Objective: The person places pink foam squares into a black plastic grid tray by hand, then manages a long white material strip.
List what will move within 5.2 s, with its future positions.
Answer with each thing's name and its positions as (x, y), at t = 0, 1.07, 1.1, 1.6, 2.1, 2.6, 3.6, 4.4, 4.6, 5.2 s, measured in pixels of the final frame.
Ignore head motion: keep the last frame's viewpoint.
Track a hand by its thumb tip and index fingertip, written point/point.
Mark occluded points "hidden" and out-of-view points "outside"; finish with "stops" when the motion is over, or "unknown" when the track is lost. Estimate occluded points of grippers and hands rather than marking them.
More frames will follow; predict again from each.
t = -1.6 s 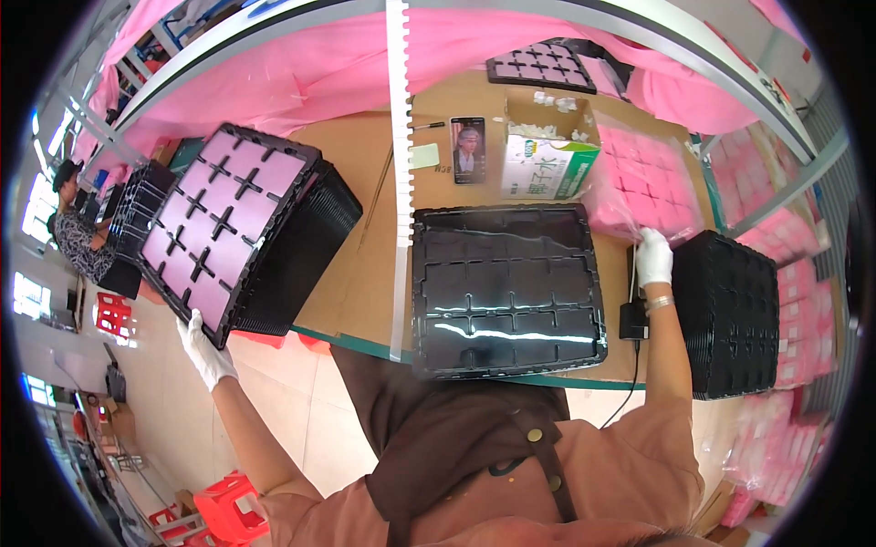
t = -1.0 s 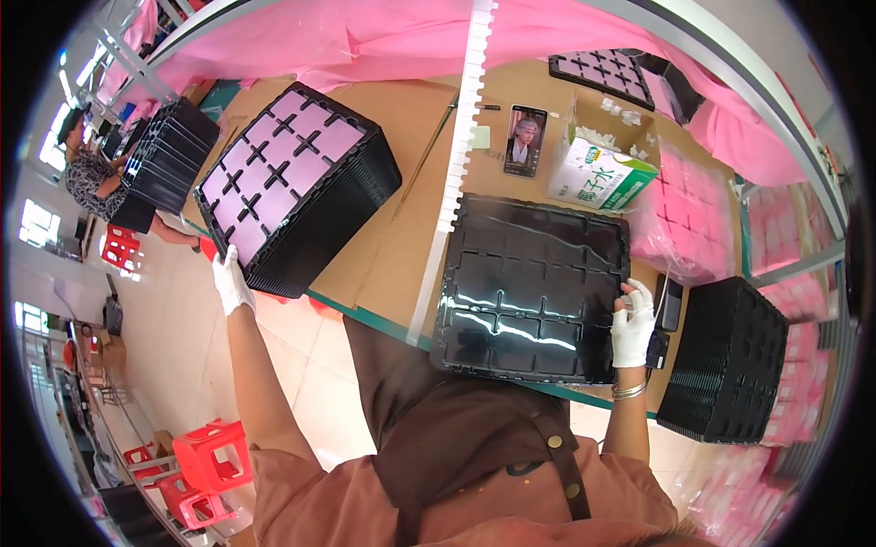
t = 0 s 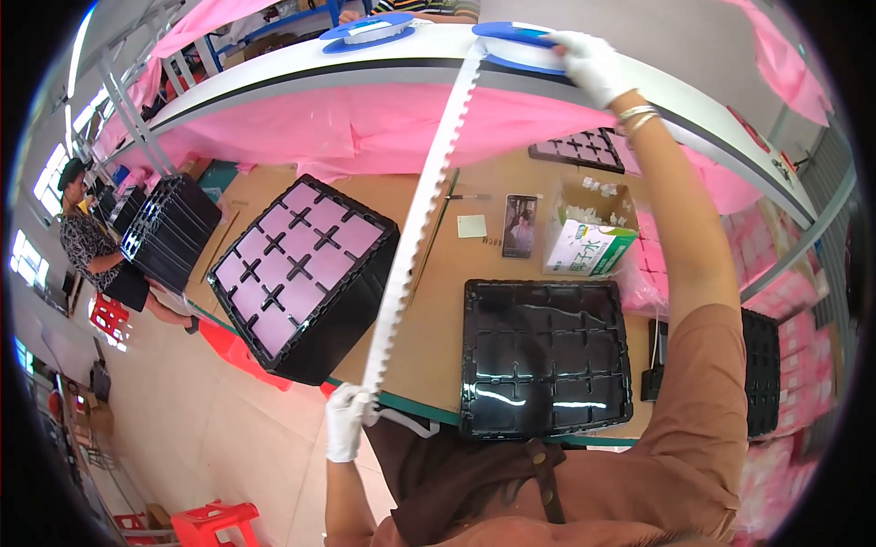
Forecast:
long white strip of adhesive tabs: (418, 226) (465, 264) (464, 265) (426, 276) (442, 275) (442, 275) (438, 294) (444, 295) (445, 298) (444, 288)
left hand: (367, 395)/(372, 399) (425, 357)/(433, 357) (426, 357)/(434, 357) (427, 374)/(434, 370) (443, 372)/(444, 370) (416, 378)/(418, 378) (432, 378)/(437, 379) (446, 387)/(451, 387) (457, 382)/(463, 379) (432, 377)/(433, 374)
right hand: (561, 50)/(552, 39) (463, 361)/(455, 357) (458, 368)/(451, 363) (457, 391)/(454, 389) (470, 392)/(473, 389) (501, 309)/(503, 302) (469, 405)/(472, 404) (469, 395)/(469, 392) (474, 399)/(474, 399) (581, 319)/(579, 318)

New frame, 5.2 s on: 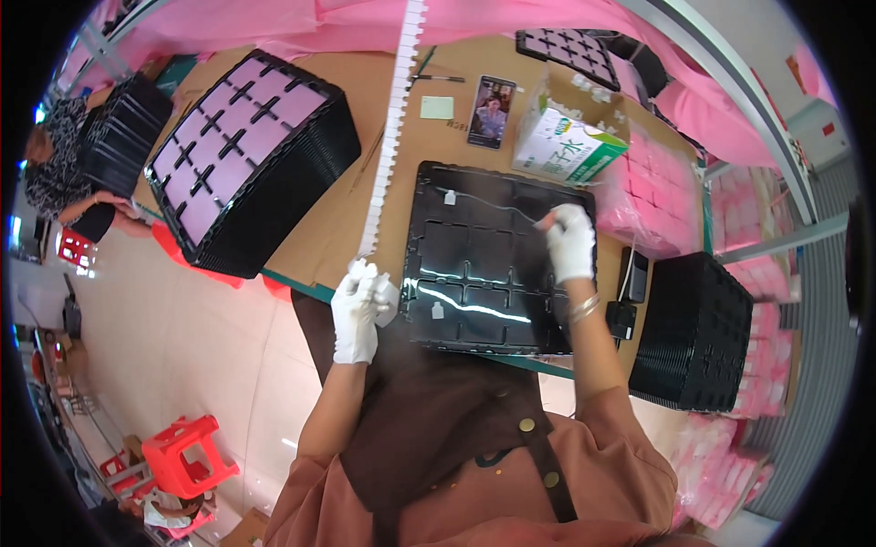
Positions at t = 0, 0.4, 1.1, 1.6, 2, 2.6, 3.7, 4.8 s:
long white strip of adhesive tabs: (386, 161) (390, 160) (408, 164) (377, 173) (397, 163) (394, 165) (386, 168) (397, 161)
small white adhesive tab: (538, 224) (570, 213) (570, 217) (570, 217) (570, 217) (570, 217) (570, 217) (575, 224)
small white adhesive tab: hidden hidden hidden (554, 303) (567, 321) (566, 325) (571, 339) hidden
left hand: (370, 269)/(373, 267) (387, 268)/(388, 267) (419, 286)/(424, 284) (410, 282)/(415, 276) (416, 286)/(422, 285) (414, 289)/(419, 287) stops
right hand: (551, 226)/(549, 224) (569, 216)/(579, 207) (434, 302)/(434, 302) (567, 302)/(570, 300) (573, 320)/(582, 305) (574, 326)/(574, 320) (580, 333)/(580, 332) (582, 223)/(578, 223)

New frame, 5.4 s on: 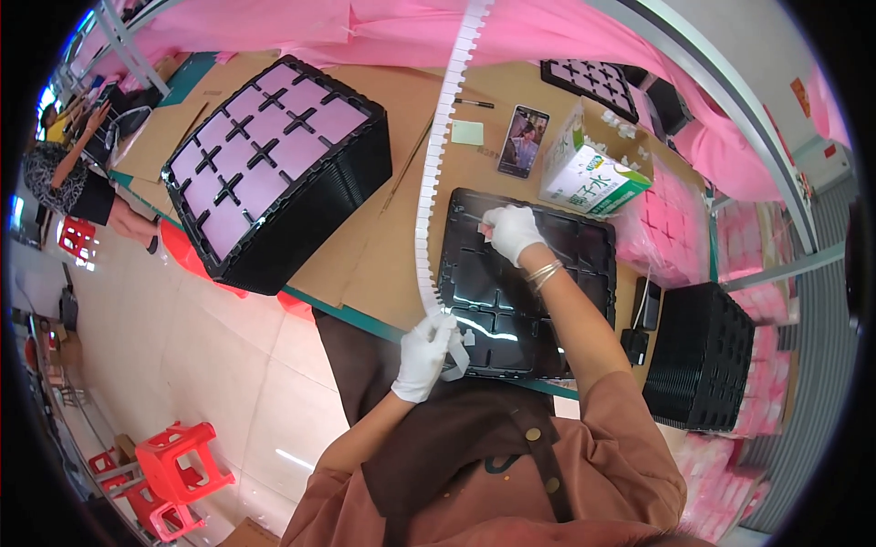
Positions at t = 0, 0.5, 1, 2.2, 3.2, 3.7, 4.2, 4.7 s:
sheet of pink foam squares: hidden hidden hidden hidden (685, 225) (534, 286) (508, 283) (530, 291)
long white strip of adhesive tabs: (428, 182) (430, 188) (424, 207) (404, 145) stops
left hand: (451, 322)/(456, 324) (452, 321)/(458, 324) (442, 317)/(448, 319) (312, 337)/(297, 328) (524, 270)/(556, 298) (486, 304)/(481, 299) (448, 282)/(440, 272) (473, 272)/(464, 258)
right hand: (490, 231)/(488, 231) (493, 228)/(493, 229) (481, 337)/(477, 333) (640, 135)/(641, 136) (684, 260)/(684, 250) (531, 355)/(528, 350) (580, 297)/(580, 281) (573, 276)/(576, 261)

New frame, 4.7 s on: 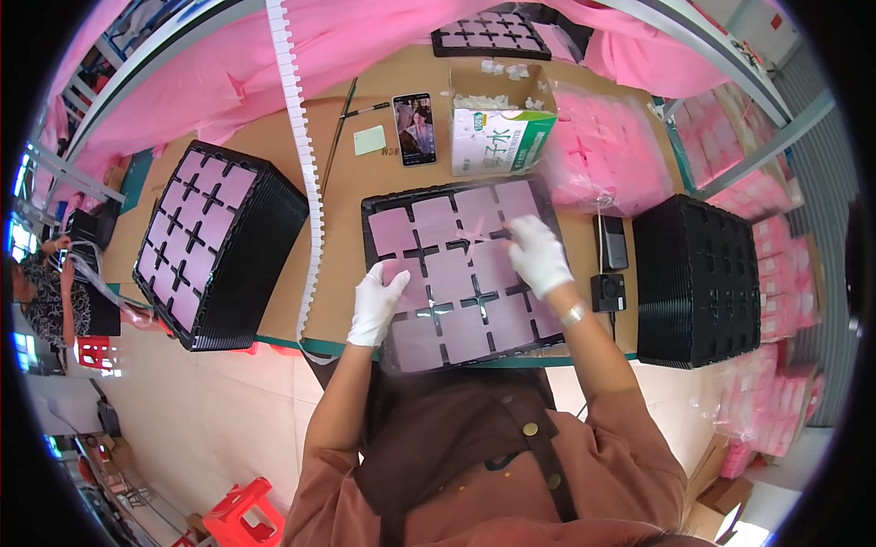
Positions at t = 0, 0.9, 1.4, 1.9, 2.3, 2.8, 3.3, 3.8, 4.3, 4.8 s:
black plastic grid tray: (468, 271) (468, 271) (468, 271) (468, 271) (468, 271) (470, 269) (297, 241) (211, 228) (197, 237) (197, 237)
sheet of pink foam squares: (465, 273) (467, 272) (471, 271) (471, 270) (470, 272) (472, 269) (294, 243) (210, 228) (196, 237) (196, 237)
long white strip of adhesive tabs: (311, 178) (311, 178) (311, 178) (311, 178) (311, 178) (311, 178) (311, 178) (311, 178) (310, 182) (269, 224)
left hand: (406, 273)/(398, 262) (400, 274)/(387, 261) (398, 269)/(382, 255) (441, 258)/(413, 228) (430, 291)/(403, 256) (397, 332)/(382, 322) (244, 368)/(231, 355) (184, 309)/(182, 315) (181, 315)/(167, 324) (315, 291)/(322, 290)
right hand: (510, 244)/(509, 227) (568, 142)/(568, 141) (558, 230)/(558, 223) (520, 204)/(514, 193) (546, 224)/(550, 212) (573, 282)/(582, 286) (507, 279)/(503, 264) (340, 227)/(346, 215) (317, 243)/(320, 245) (352, 311)/(352, 308)

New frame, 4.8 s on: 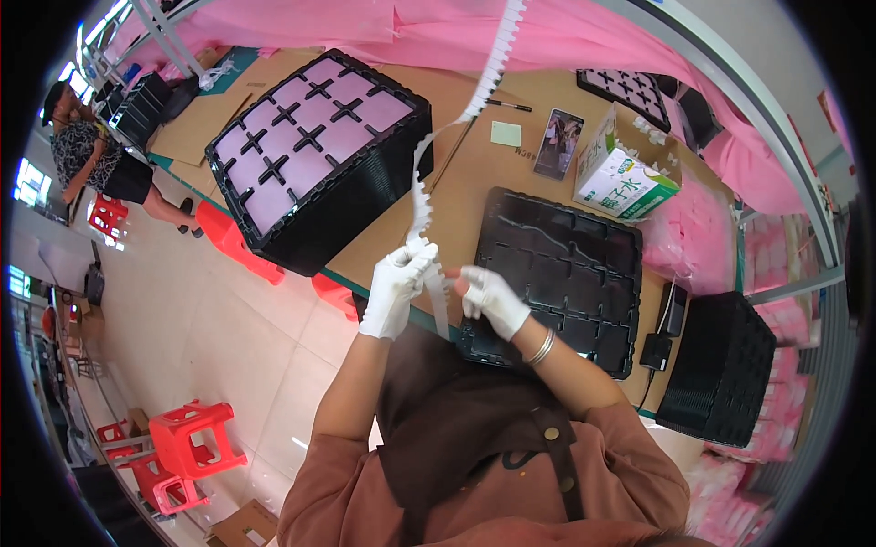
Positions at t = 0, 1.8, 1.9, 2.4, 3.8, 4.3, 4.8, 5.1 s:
long white strip of adhesive tabs: (418, 164) (458, 171) (447, 177) (466, 190) (473, 180) (455, 190) (441, 197) (453, 199)
left hand: (431, 249)/(433, 251) (448, 274)/(451, 276) (458, 279)/(460, 282) (463, 288)/(467, 290) (464, 282)/(464, 285) (455, 290)/(454, 294) (449, 294)/(448, 293) (458, 300)/(456, 299)
right hand: (455, 282)/(446, 280) (493, 261)/(496, 251) (464, 290)/(463, 290) (486, 316)/(493, 313) (488, 299)/(497, 291) (482, 321)/(497, 320) (496, 320)/(509, 302) (488, 310)/(492, 302)

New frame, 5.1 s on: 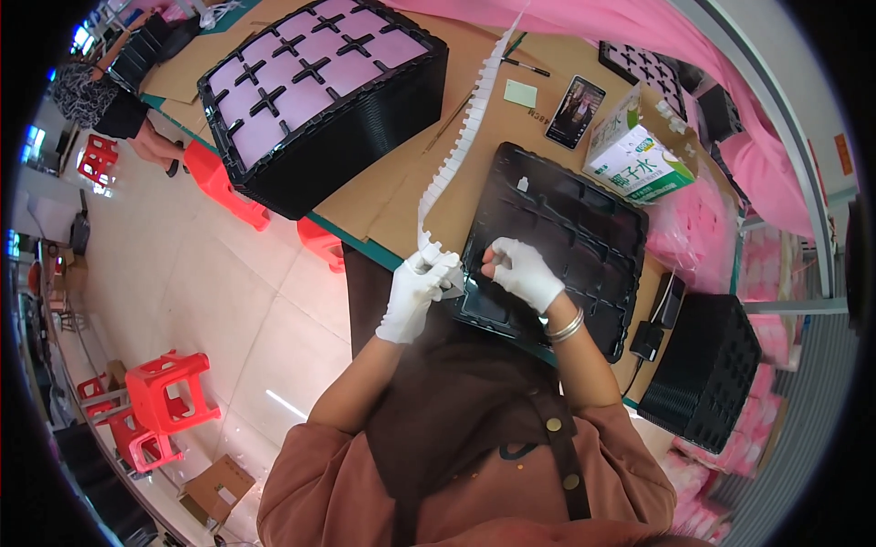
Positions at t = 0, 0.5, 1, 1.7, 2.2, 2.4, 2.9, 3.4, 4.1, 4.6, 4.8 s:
long white strip of adhesive tabs: (460, 148) (475, 141) (480, 127) (517, 138) (503, 144) (508, 148) (468, 135) (512, 130) (516, 138) (477, 143) (502, 150)
small white adhesive tab: hidden (483, 274) (622, 235) (630, 236) stops
left hand: (453, 257)/(451, 256) (470, 246)/(471, 250) (471, 242)/(471, 250) (493, 258)/(492, 265) (499, 253)/(496, 268) (508, 260)/(504, 273) (481, 241)/(480, 249) (490, 244)/(484, 252) (495, 252)/(486, 263) (488, 251)/(480, 264) (504, 262)/(494, 274)
right hand: (483, 272)/(488, 264) (498, 281)/(499, 276) (626, 235)/(626, 234) (503, 272)/(503, 273) (513, 294)/(522, 296) (516, 295)/(522, 294) (584, 260)/(585, 262) (694, 152)/(698, 154) (509, 274)/(521, 273) (534, 290)/(550, 292) (518, 290)/(534, 290)

